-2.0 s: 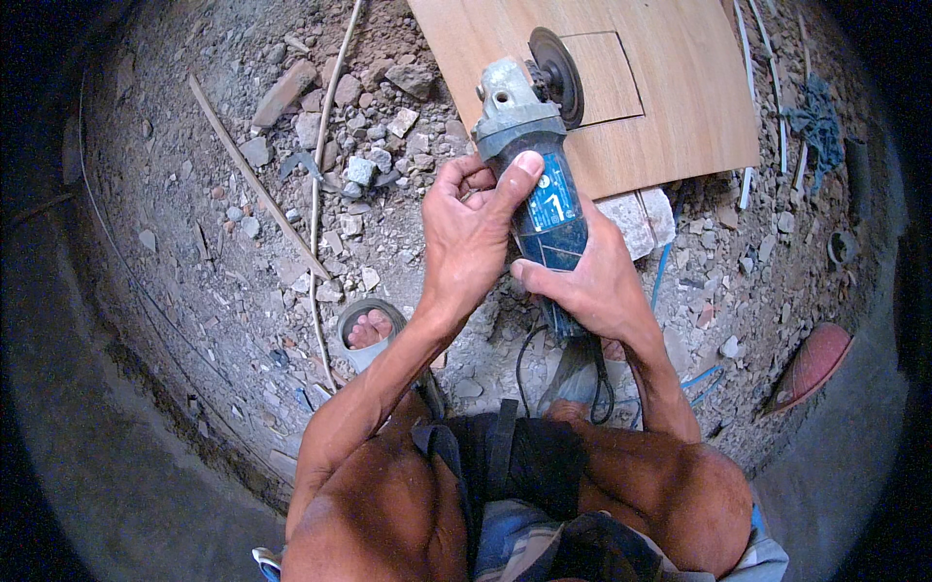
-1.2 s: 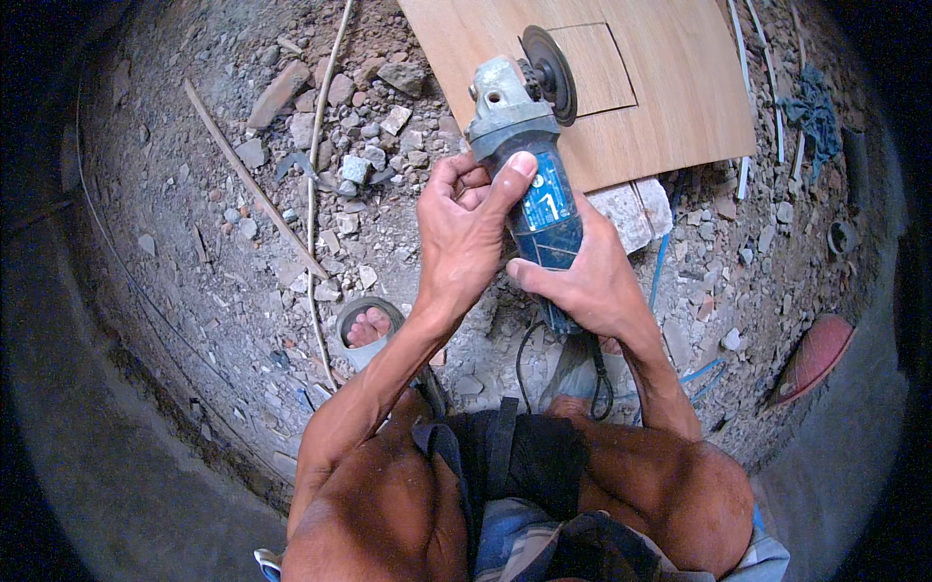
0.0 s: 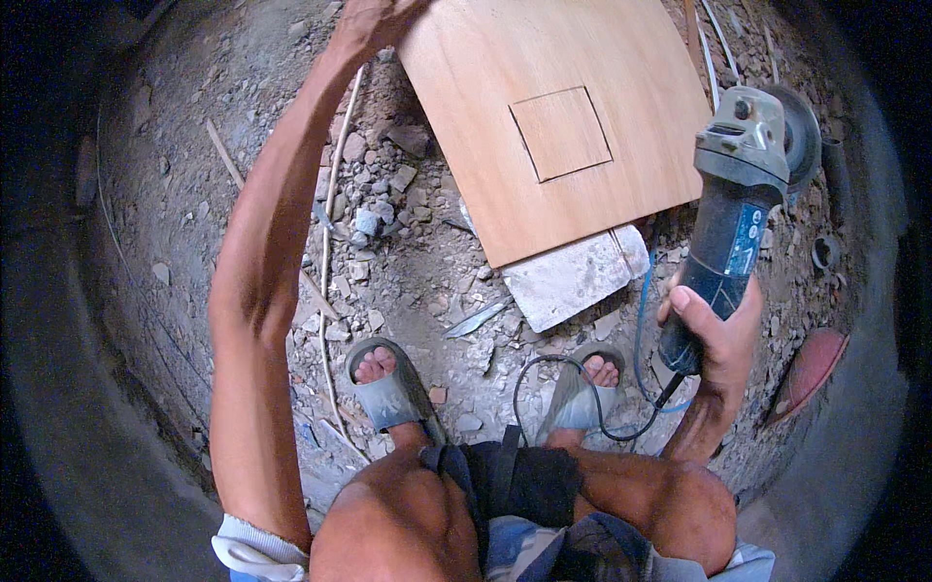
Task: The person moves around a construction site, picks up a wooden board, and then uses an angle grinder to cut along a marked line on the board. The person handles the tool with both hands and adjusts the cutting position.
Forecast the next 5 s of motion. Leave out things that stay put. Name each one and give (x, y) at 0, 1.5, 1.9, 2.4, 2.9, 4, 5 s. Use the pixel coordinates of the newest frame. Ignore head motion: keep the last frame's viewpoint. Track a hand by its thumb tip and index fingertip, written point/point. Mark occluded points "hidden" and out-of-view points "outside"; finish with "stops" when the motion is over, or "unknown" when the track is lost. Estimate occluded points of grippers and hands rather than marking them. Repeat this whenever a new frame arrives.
blue angle grinder: (732, 218) (769, 242) (737, 240) (653, 206) (617, 201) stops
plywood board with square cut: (546, 95) (545, 132) (552, 121) (569, 117) (574, 131) stops
left hand: outside (419, 197)/(430, 205) (450, 196)/(440, 197) (484, 172)/(443, 160) (625, 202)/(575, 174) (623, 177)/(583, 182) (626, 186)/(572, 168)
right hand: (678, 289)/(694, 265) (717, 305)/(730, 282) (689, 311)/(704, 276) (634, 292)/(655, 246) (602, 276)/(618, 225) (599, 269)/(613, 218) (600, 264)/(614, 217)

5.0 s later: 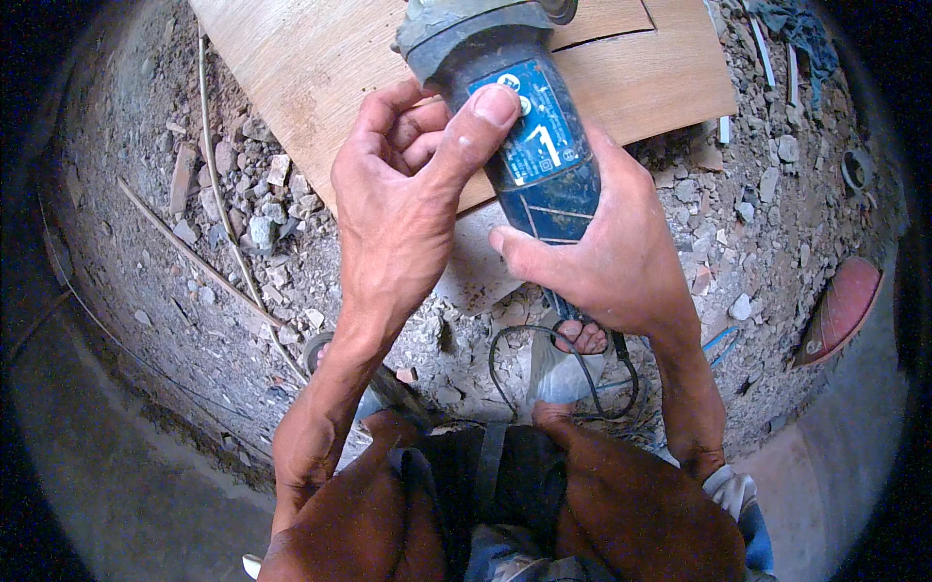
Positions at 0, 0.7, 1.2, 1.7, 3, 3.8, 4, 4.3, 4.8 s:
left hand: (511, 104)/(444, 94) (514, 102)/(443, 99) (512, 106)/(442, 101) (514, 107)/(448, 100) (523, 122)/(470, 105) (524, 122)/(470, 106) (521, 120)/(469, 106) stops

